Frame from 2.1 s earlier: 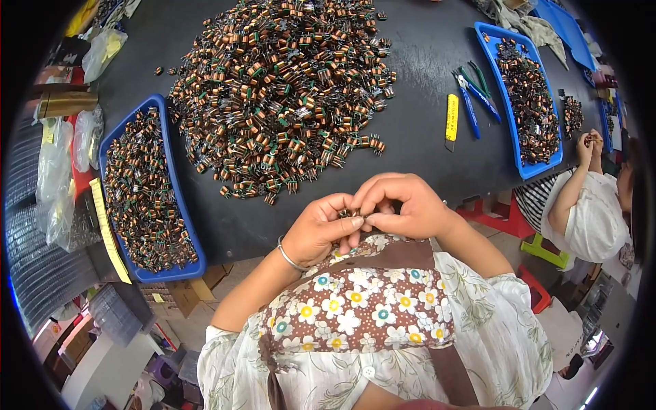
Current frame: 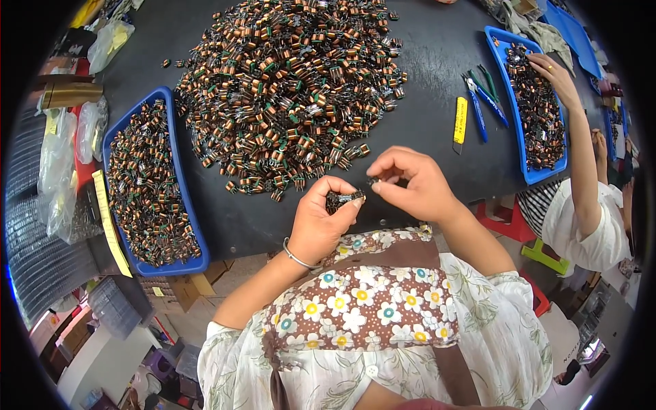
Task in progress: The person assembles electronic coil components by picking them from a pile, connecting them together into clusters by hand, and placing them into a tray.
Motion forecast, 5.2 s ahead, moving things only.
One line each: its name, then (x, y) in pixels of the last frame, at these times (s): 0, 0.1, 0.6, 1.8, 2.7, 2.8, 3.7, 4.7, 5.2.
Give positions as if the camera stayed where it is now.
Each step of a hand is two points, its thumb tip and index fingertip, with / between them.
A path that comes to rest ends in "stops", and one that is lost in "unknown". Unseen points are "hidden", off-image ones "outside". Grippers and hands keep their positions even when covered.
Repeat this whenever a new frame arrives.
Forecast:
cluster of copper coils: (343, 200) (343, 200) (346, 202) (340, 238) (334, 208) (334, 208) (330, 202) (336, 219) (339, 243)
left hand: (360, 202)/(354, 194) (361, 200)/(354, 192) (357, 203)/(354, 194) (351, 208)/(357, 222) (348, 209)/(343, 202) (348, 209)/(343, 201) (345, 204)/(337, 197) (350, 214)/(352, 205) (347, 213)/(356, 231)
right hand: (377, 182)/(375, 173) (376, 195)/(371, 186) (371, 157)/(366, 147) (367, 162)/(360, 155) (350, 173)/(344, 168) (350, 172)/(344, 168) (357, 167)/(348, 159) (404, 133)/(380, 122) (411, 130)/(405, 122)

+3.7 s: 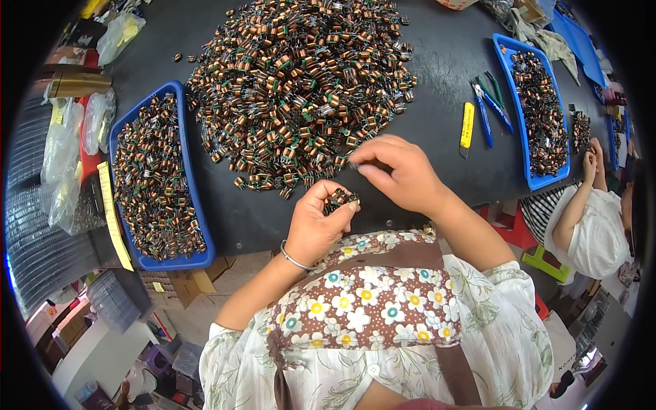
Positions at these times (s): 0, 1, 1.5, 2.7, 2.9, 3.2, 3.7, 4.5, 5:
cluster of copper coils: (339, 201) (345, 218) (348, 242) (356, 204) (357, 203) (360, 203) (360, 202) (359, 209) (353, 241)
copper coil: hidden hidden (388, 162) (388, 162) (388, 162) (388, 162) (388, 162) (392, 177) hidden
left hand: (354, 204)/(346, 196) (359, 213)/(361, 204) (356, 213)/(365, 230) (373, 207)/(371, 199) (375, 205)/(373, 197) (375, 207)/(371, 197) (378, 203)/(372, 196) (367, 216)/(368, 207) (362, 214)/(372, 230)
right hand: (367, 167)/(359, 159) (414, 135)/(390, 124) (420, 133)/(415, 124) (414, 154)/(408, 144) (395, 194)/(394, 185) (399, 163)/(401, 155) (391, 202)/(394, 196) (395, 184)/(393, 171) (390, 199)/(385, 187)

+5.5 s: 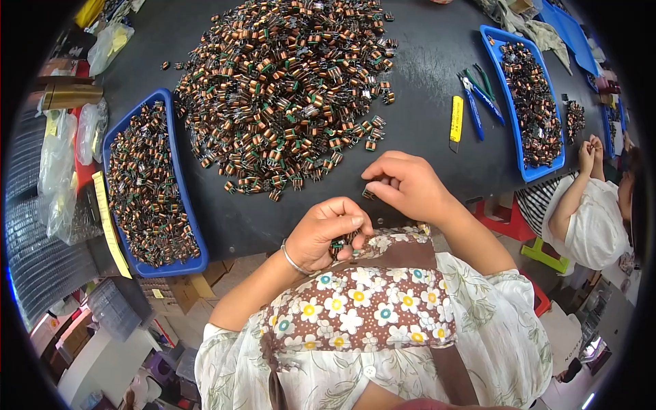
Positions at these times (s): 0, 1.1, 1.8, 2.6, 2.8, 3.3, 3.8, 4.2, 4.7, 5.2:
cluster of copper coils: (343, 240) (341, 206) (341, 202) (338, 198) (340, 198) (311, 190) (100, 183) hidden hidden hidden
copper coil: hidden (362, 157) (362, 157) (362, 192) (363, 195) hidden hidden hidden hidden hidden
copper coil: hidden hidden hidden hidden hidden hidden (363, 141) (377, 141) (381, 168) (387, 165)
left hand: (358, 218)/(363, 220) (357, 205)/(354, 199) (357, 205)/(352, 199) (352, 201)/(346, 193) (354, 198)/(349, 188) (325, 195)/(322, 184) (103, 174)/(97, 175) (152, 189)/(143, 153) outside (366, 199)/(365, 188)
right hand: (374, 188)/(370, 177) (380, 194)/(379, 185) (379, 190)/(376, 179) (371, 193)/(367, 182) (370, 201)/(367, 187) (370, 149)/(367, 138) (366, 149)/(363, 132) (380, 148)/(376, 134) (384, 177)/(377, 164) (389, 173)/(383, 160)

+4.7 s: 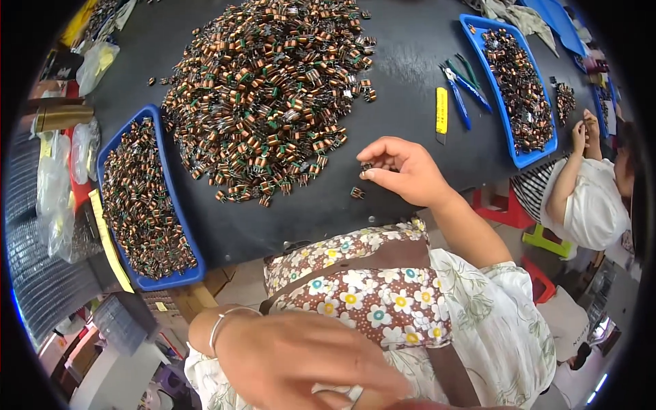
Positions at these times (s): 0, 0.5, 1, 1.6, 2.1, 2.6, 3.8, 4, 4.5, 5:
cluster of copper coils: hidden hidden (334, 198) (336, 197) (326, 208) (335, 213) (338, 207) stops
copper coil: hidden hidden hidden hidden hidden hidden (381, 154) (376, 171) (352, 200) hidden
left hand: outside (354, 198)/(352, 187) (336, 200)/(342, 194) (338, 200)/(344, 195) (338, 207)/(341, 203) (352, 211)/(357, 196) (347, 209)/(349, 198) (347, 208)/(349, 199) (353, 210)/(348, 200) (346, 207)/(347, 200)
right hand: (370, 174)/(362, 162) (375, 170)/(368, 157) (386, 59)/(367, 42) (387, 157)/(358, 148) (389, 163)/(387, 149) (377, 196)/(373, 183) (381, 159)/(376, 147) (378, 176)/(378, 165) (353, 209)/(367, 197) (378, 167)/(373, 153)

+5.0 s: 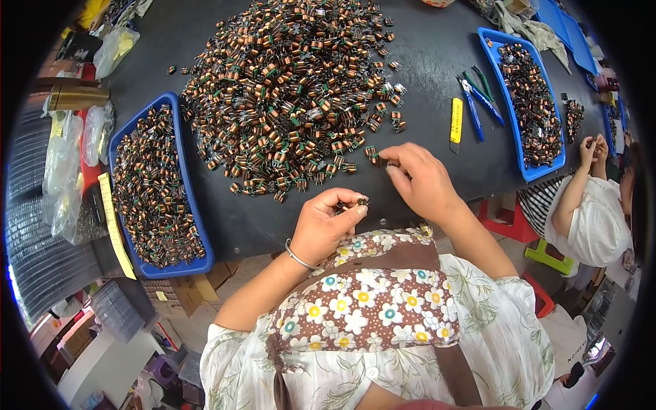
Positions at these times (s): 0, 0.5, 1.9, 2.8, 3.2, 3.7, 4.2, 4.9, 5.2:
cluster of copper coils: (352, 205) (352, 202) (345, 201) (344, 201) (347, 203) (347, 204) (342, 235) (342, 234) (347, 223)
copper coil: (391, 162) (368, 196) hidden hidden hidden hidden hidden hidden hidden
left hand: (361, 208)/(362, 201) (362, 206)/(362, 195) (360, 202)/(352, 194) (358, 202)/(352, 195) (362, 206)/(355, 198) (358, 206)/(355, 198) (353, 208)/(357, 217) (360, 205)/(370, 205) (362, 205)/(369, 195)
right hand: (394, 171)/(390, 157) (381, 193)/(377, 185) (374, 197)/(368, 189) (372, 197)/(367, 189) (392, 154)/(389, 148) (400, 155)/(402, 148) (387, 181)/(381, 165) (384, 152)/(381, 140) (380, 193)/(366, 187)

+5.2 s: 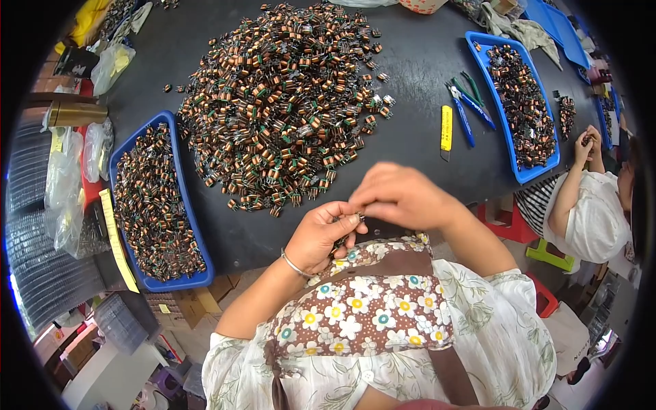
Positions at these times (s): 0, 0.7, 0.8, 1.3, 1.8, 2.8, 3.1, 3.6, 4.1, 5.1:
cluster of copper coils: (341, 236) (344, 217) (344, 217) (346, 219) (345, 219) (344, 219) (341, 215) (345, 217) (340, 214) (341, 240)
left hand: (355, 217)/(362, 207) (357, 217)/(359, 207) (357, 218)/(358, 207) (360, 218)/(358, 207) (357, 219)/(354, 211) (357, 220)/(354, 213) (354, 217)/(349, 209) (359, 222)/(355, 212) (351, 218)/(348, 210) (341, 208)/(354, 223)
right hand: (372, 206)/(358, 200) (396, 177)/(390, 166) (395, 176)/(388, 167) (370, 217)/(366, 210) (378, 194)/(372, 187) (379, 178)/(376, 167) (377, 197)/(375, 186) (373, 204)/(369, 199) (384, 159)/(376, 145) (370, 226)/(363, 217)

